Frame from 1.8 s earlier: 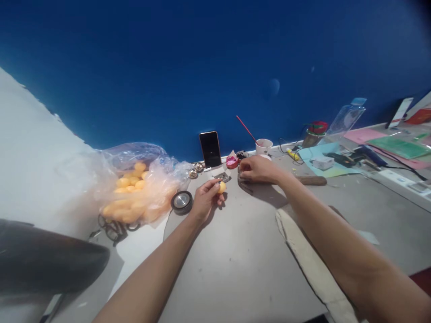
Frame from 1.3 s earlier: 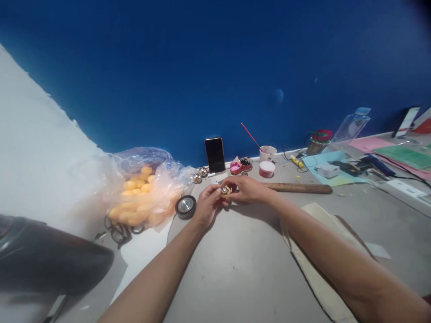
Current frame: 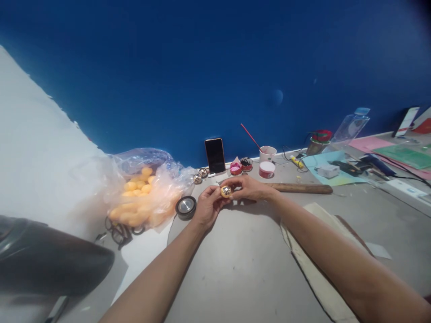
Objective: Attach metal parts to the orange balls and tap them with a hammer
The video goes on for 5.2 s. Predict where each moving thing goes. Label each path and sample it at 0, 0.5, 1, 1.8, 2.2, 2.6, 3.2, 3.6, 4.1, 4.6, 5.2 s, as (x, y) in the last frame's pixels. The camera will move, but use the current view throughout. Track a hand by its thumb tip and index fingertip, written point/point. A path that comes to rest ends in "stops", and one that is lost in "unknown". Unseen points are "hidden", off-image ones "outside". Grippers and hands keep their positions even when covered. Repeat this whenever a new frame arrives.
orange ball with metal studs: (226, 191) (225, 192) (225, 193) (213, 193) (217, 195) (218, 194) (219, 193) (219, 193) (219, 193) (218, 193) (233, 204)
left hand: (224, 188)/(221, 190) (225, 189)/(223, 191) (224, 189)/(222, 191) (214, 188)/(213, 187) (219, 185)/(218, 189) (218, 184)/(219, 189) (218, 184)/(219, 190) (218, 183)/(219, 189) (218, 183)/(219, 189) (219, 183)/(220, 189) (240, 200)/(242, 196)
right hand: (229, 199)/(219, 190) (227, 200)/(222, 191) (225, 201)/(220, 191) (234, 180)/(232, 182) (230, 185)/(230, 188) (227, 184)/(227, 185) (228, 186)/(228, 188) (227, 186)/(228, 188) (225, 185)/(229, 186) (225, 184)/(227, 186) (234, 165)/(236, 171)

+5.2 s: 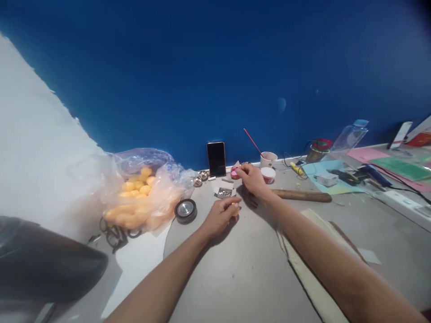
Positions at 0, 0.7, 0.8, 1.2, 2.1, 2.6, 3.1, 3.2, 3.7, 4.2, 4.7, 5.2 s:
orange ball with metal studs: (234, 209) (223, 198) (224, 197) (225, 193) (222, 194) (223, 193) stops
left hand: (241, 205)/(243, 201) (223, 191)/(225, 187) (224, 192)/(224, 188) (226, 192)/(223, 186) (230, 198)/(223, 188) (229, 198)/(224, 188) stops
right hand: (235, 169)/(237, 175) (230, 176)/(238, 181) (230, 176)/(238, 181) (231, 178)/(235, 180) (233, 184)/(234, 183) (231, 188)/(231, 187) (229, 191)/(229, 189) (229, 192)/(229, 190) stops

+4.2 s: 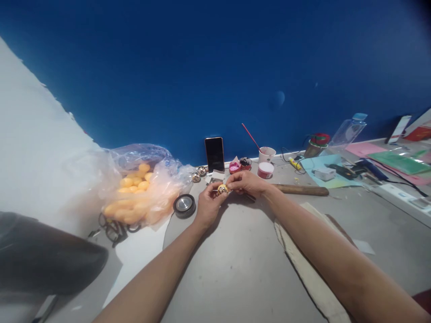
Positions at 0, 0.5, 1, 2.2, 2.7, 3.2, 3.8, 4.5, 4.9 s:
claw hammer with wooden handle: (284, 189) (284, 189) (284, 189) (284, 189) (284, 189) (284, 189) (284, 189) (282, 189) (275, 192)
right hand: (226, 189)/(227, 187) (227, 190)/(229, 188) (227, 189)/(229, 188) (229, 188)/(231, 187) (226, 189)/(231, 189) (228, 177)/(235, 179) (266, 126)/(269, 140) (251, 188)/(253, 186) (241, 183)/(247, 182)

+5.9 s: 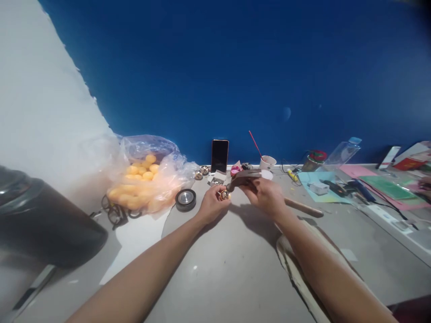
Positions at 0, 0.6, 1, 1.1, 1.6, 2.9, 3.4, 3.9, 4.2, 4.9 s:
claw hammer with wooden handle: (275, 196) (272, 193) (272, 194) (274, 196) (288, 193) (274, 195) (276, 192) (275, 196) (275, 196) (289, 195)
left hand: (228, 202)/(229, 194) (229, 201)/(230, 198) (229, 200)/(229, 198) (230, 200)/(231, 197) (230, 198)/(230, 189) (231, 201)/(230, 192) (232, 201)/(230, 193) (232, 202)/(230, 194) (232, 202)/(230, 195) (227, 192)/(229, 188)
right hand: (242, 186)/(248, 187) (242, 185)/(249, 186) (241, 188)/(247, 189) (240, 188)/(247, 190) (250, 186)/(253, 186) (241, 185)/(248, 185) (242, 184)/(249, 185) (240, 187)/(246, 187) (239, 187)/(247, 187) (253, 187)/(254, 185)

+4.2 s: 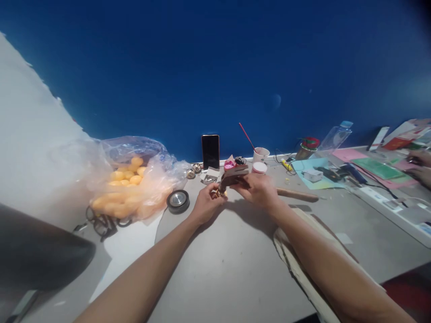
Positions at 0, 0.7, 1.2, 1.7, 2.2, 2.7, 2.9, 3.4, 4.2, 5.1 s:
claw hammer with wooden handle: (269, 189) (283, 186) (277, 192) (277, 197) (277, 195) (272, 191) stops
left hand: (227, 199)/(224, 192) (220, 189)/(223, 185) (222, 190)/(221, 188) (221, 187)/(218, 181) (225, 189)/(223, 194) (226, 190)/(224, 196) (225, 190)/(224, 195) (224, 190)/(224, 194) (223, 197)/(224, 189) (218, 198)/(220, 188)
right hand: (233, 183)/(241, 182) (248, 181)/(248, 179) (245, 183)/(245, 181) (241, 186)/(243, 186) (243, 179)/(243, 183) (239, 170)/(241, 174) (241, 152)/(246, 159) (246, 115)/(249, 122) (231, 155)/(233, 166) (225, 168)/(229, 175)

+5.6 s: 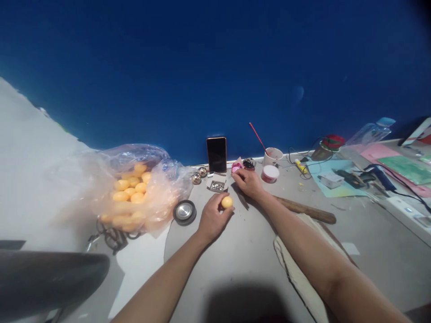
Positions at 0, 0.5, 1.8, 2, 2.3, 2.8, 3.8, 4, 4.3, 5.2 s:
orange ball with metal studs: (227, 202) (211, 193) (215, 206) stops
left hand: (231, 207)/(229, 195) (209, 187)/(215, 190) (213, 191)/(218, 193) (214, 190)/(216, 189) (215, 189)/(217, 188) (216, 188)/(217, 188) (216, 189)/(222, 192) (216, 190)/(221, 192) (219, 191)/(220, 195) (218, 191)/(219, 197)
right hand: (233, 174)/(236, 182) (233, 174)/(238, 183) (225, 190)/(225, 192) (225, 190)/(227, 194) (221, 183)/(221, 185) (220, 187)/(219, 189) (220, 181)/(220, 186) (220, 183)/(220, 188) (217, 187)/(218, 193) (216, 193)/(216, 195)

